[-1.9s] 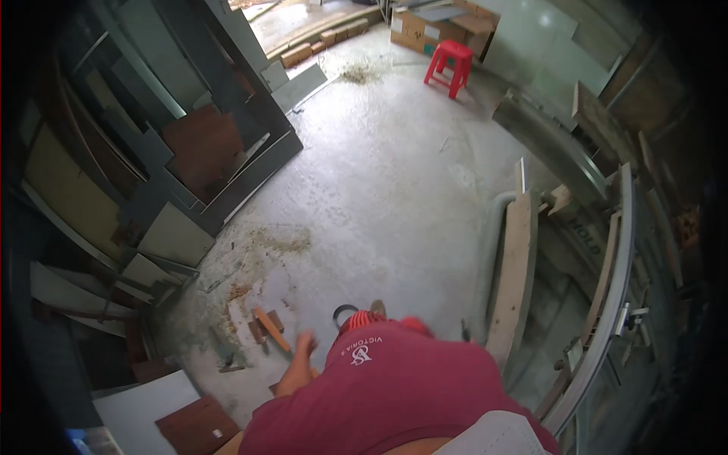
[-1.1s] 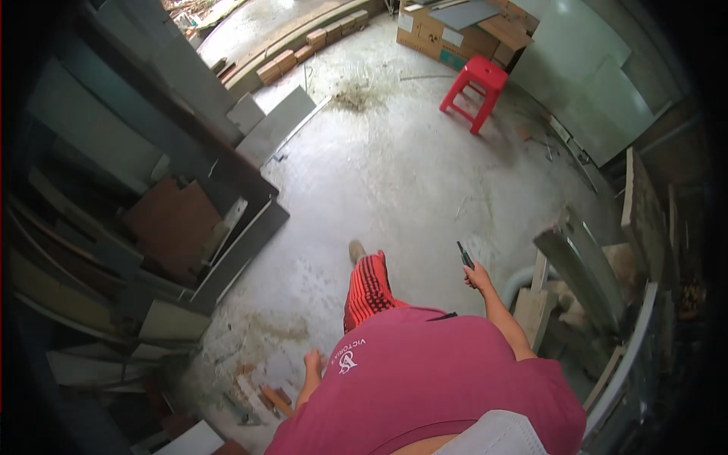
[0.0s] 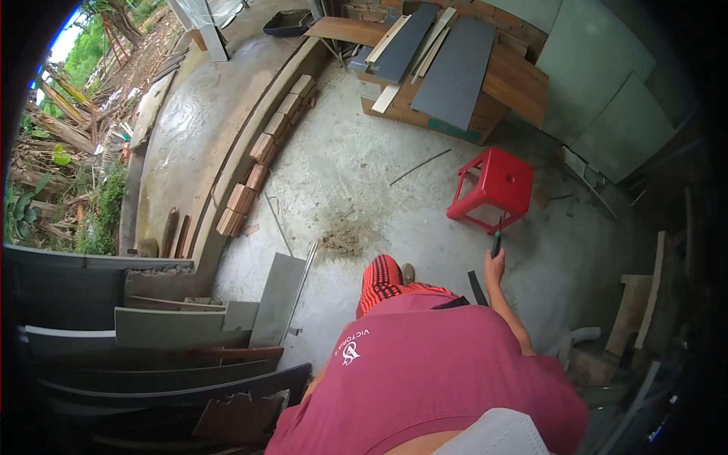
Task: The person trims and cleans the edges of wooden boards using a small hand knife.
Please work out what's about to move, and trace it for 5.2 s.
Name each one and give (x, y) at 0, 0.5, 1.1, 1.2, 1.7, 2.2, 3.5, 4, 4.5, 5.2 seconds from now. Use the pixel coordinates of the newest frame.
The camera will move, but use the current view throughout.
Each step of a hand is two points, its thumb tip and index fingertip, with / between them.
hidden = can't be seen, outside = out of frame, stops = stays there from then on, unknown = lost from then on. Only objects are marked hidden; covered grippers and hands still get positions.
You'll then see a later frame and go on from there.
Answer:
green utility knife: (497, 241) (423, 80) (410, 53) (408, 51) (421, 39) (461, 53) (470, 78) (472, 76) (440, 46) (463, 57)
long dark grey board: (407, 42) (407, 42) (410, 36) (407, 34) (418, 24) (457, 45) stops
long narrow pale wood plank: (416, 59) (416, 59) (416, 59) (416, 59) (416, 59) (416, 59) (422, 44) (426, 32) (432, 20) (452, 19)
left hand: (363, 316)/(359, 317) (357, 91)/(355, 100) (380, 53)/(382, 66) (378, 48)/(378, 61) (388, 51)/(390, 63) (428, 61)/(429, 74) (397, 85)/(388, 92) (409, 77)/(401, 83) (424, 72)/(418, 61) (440, 80)/(436, 68)
right hand: (489, 250)/(496, 249) (416, 77)/(418, 82) (403, 52)/(405, 55) (402, 50)/(403, 54) (417, 39)/(417, 43) (455, 54)/(456, 57) (464, 79)/(467, 81) (465, 74)/(468, 79) (433, 46)/(432, 48) (458, 56)/(458, 56)

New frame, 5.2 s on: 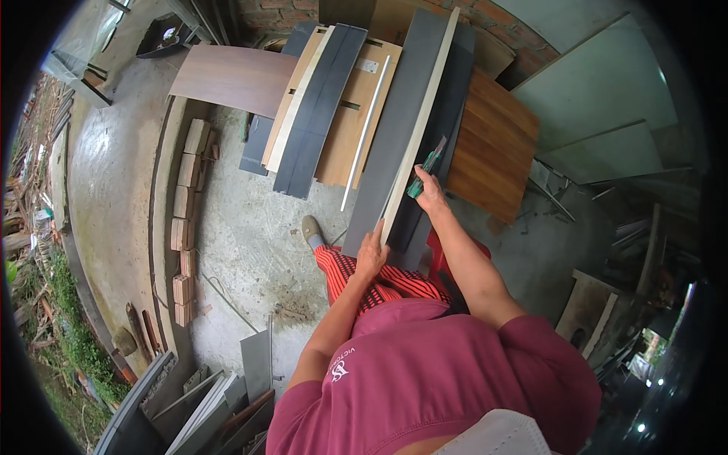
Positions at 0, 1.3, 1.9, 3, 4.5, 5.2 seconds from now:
green utility knife: (427, 168) (410, 185) (415, 221) (271, 223) (324, 165) (262, 229)
long narrow pale wood plank: (422, 123) (375, 155) (372, 142) stops
dark grey board with a scored line: (318, 109) (318, 109) (317, 114) (270, 151) (264, 172) (240, 193)
left hand: (386, 247)/(379, 220) (373, 238)/(361, 225) (289, 180)/(296, 185) (203, 209)/(195, 193) (202, 243)/(195, 224) (136, 257)/(155, 230)
right hand: (418, 167)/(419, 165) (398, 188)/(400, 184) (405, 223)/(406, 221) (288, 253)/(271, 208) (335, 182)/(337, 152) (246, 242)/(262, 203)

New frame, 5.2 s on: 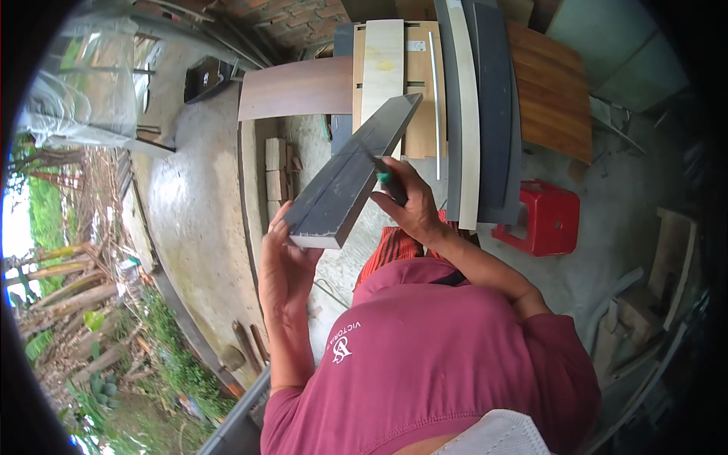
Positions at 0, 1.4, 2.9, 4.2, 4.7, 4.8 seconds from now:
green utility knife: (388, 181) (419, 79) (521, 153) (444, 190) (278, 136) (289, 126)
dark grey board with a scored line: (355, 165) (340, 130) (503, 108) (470, 74) stops
short whitish board with a yellow stain: (383, 68) (383, 68) (383, 68) (295, 92) (272, 97) (274, 92)
left hand: (277, 222)/(289, 202) (296, 231)/(288, 220) (496, 185)/(496, 193) (284, 119)/(291, 124) (264, 151)/(263, 148) (264, 149)/(264, 147)
right hand: (375, 197)/(384, 159) (425, 85)/(429, 76) (512, 156)/(515, 156) (433, 195)/(439, 192) (300, 148)/(271, 121) (311, 137)/(283, 112)

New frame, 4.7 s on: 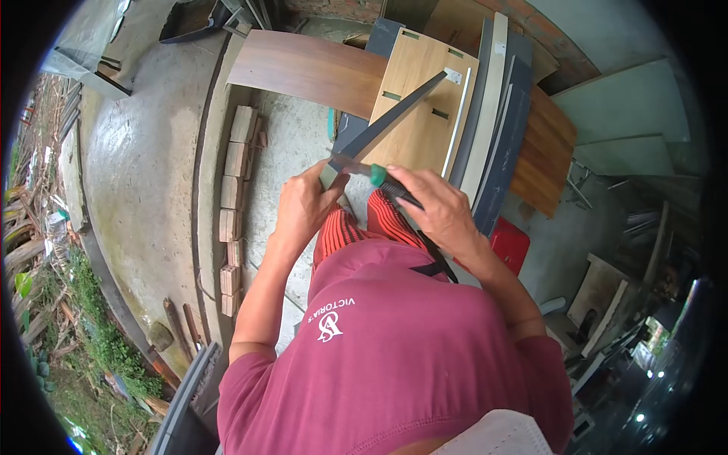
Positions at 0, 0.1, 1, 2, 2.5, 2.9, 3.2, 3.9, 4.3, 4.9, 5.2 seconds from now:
green utility knife: (387, 182) (390, 167) (432, 127) (385, 130) (405, 82) (378, 154) (399, 121) (487, 136) (529, 167) (518, 182) (517, 187)
short whitish board with a yellow stain: (384, 123) (386, 120) (350, 133) (343, 133) (347, 126) (339, 148) (337, 151) (441, 101) (503, 143) (503, 152) (503, 152)
left hand: (343, 181)/(335, 172) (342, 178)/(335, 171) (309, 167)/(312, 171) (292, 193)/(314, 188) (291, 196)/(313, 190) (302, 199)/(316, 200) (302, 200)/(312, 202) (429, 140)/(424, 146) (495, 177)/(491, 179) (378, 172)/(379, 175) (390, 164)/(392, 167)
right hand: (403, 202)/(395, 167) (408, 188)/(397, 152) (434, 138)/(437, 116) (400, 145)/(390, 118) (416, 95)/(412, 74) (407, 163)/(381, 141) (421, 131)/(402, 110) (478, 136)/(470, 135) (513, 166)/(516, 163) (507, 185)/(510, 183) (505, 186)/(508, 185)

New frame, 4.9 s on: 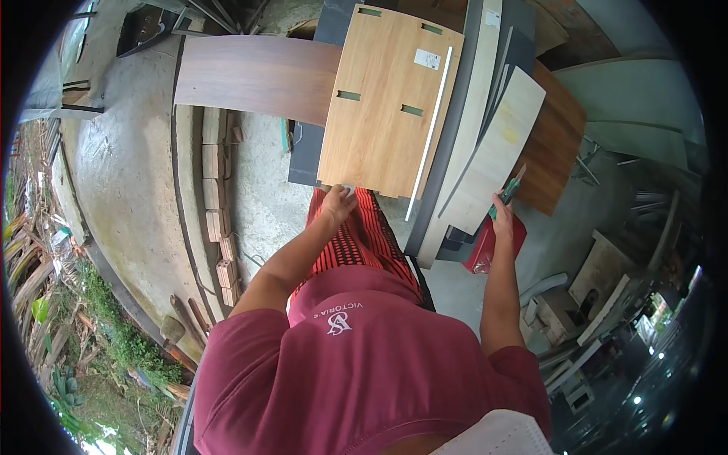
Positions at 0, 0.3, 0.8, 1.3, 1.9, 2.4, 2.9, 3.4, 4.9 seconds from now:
green utility knife: (508, 191) (506, 198) (464, 244) (446, 205) (510, 191) (514, 196) (507, 219) (487, 231) (351, 157)
thin white strip: (430, 132) (430, 132) (429, 139) (434, 142) (520, 154) stops
wide light oak panel with slots: (389, 100) (389, 100) (389, 100) (389, 100) (388, 101) (386, 101) (375, 103) (351, 74) (237, 218)
left hand: (342, 185)/(345, 186) (353, 178)/(357, 179) (417, 215)/(416, 216) (383, 224)/(381, 224) (336, 173)/(340, 177) (337, 173)/(340, 175) (312, 163)/(323, 165) (274, 88)/(279, 88) (175, 297)/(163, 273)
right hand: (494, 195)/(500, 191) (491, 197)/(496, 195) (444, 247)/(450, 244) (427, 212)/(434, 206) (496, 195)/(501, 194) (500, 198)/(503, 198) (493, 219)/(496, 219) (475, 231)/(479, 232) (375, 185)/(369, 147)

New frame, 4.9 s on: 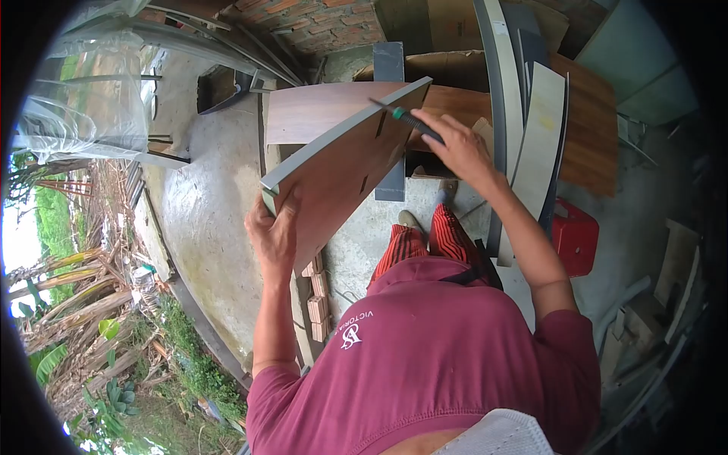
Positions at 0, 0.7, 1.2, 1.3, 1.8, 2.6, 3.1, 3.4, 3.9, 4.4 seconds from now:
green utility knife: (409, 119) (519, 157) (518, 177) (519, 177) (452, 175) (443, 172) (468, 156) (478, 137) (501, 163) (493, 289)
wide light oak panel with slots: (339, 176) (334, 124) (396, 62) (369, 105) (382, 145) (394, 137) (415, 125) (425, 109) (428, 109) (432, 116)
left hand: (296, 189)/(288, 184) (268, 96)/(257, 89) (375, 95)/(365, 65) (387, 137)/(389, 103) (417, 227)/(429, 213) (344, 187)/(336, 184) (364, 174)/(372, 188) (376, 148)/(381, 162) (385, 149)/(385, 160) (363, 213)/(361, 219)
right hand: (430, 138)/(418, 110) (513, 165)/(514, 166) (513, 187)/(512, 186) (509, 186)/(509, 184) (442, 178)/(445, 174) (434, 180)/(437, 179) (460, 166)/(464, 170) (470, 142)/(473, 145) (489, 173)/(488, 168) (485, 286)/(484, 282)

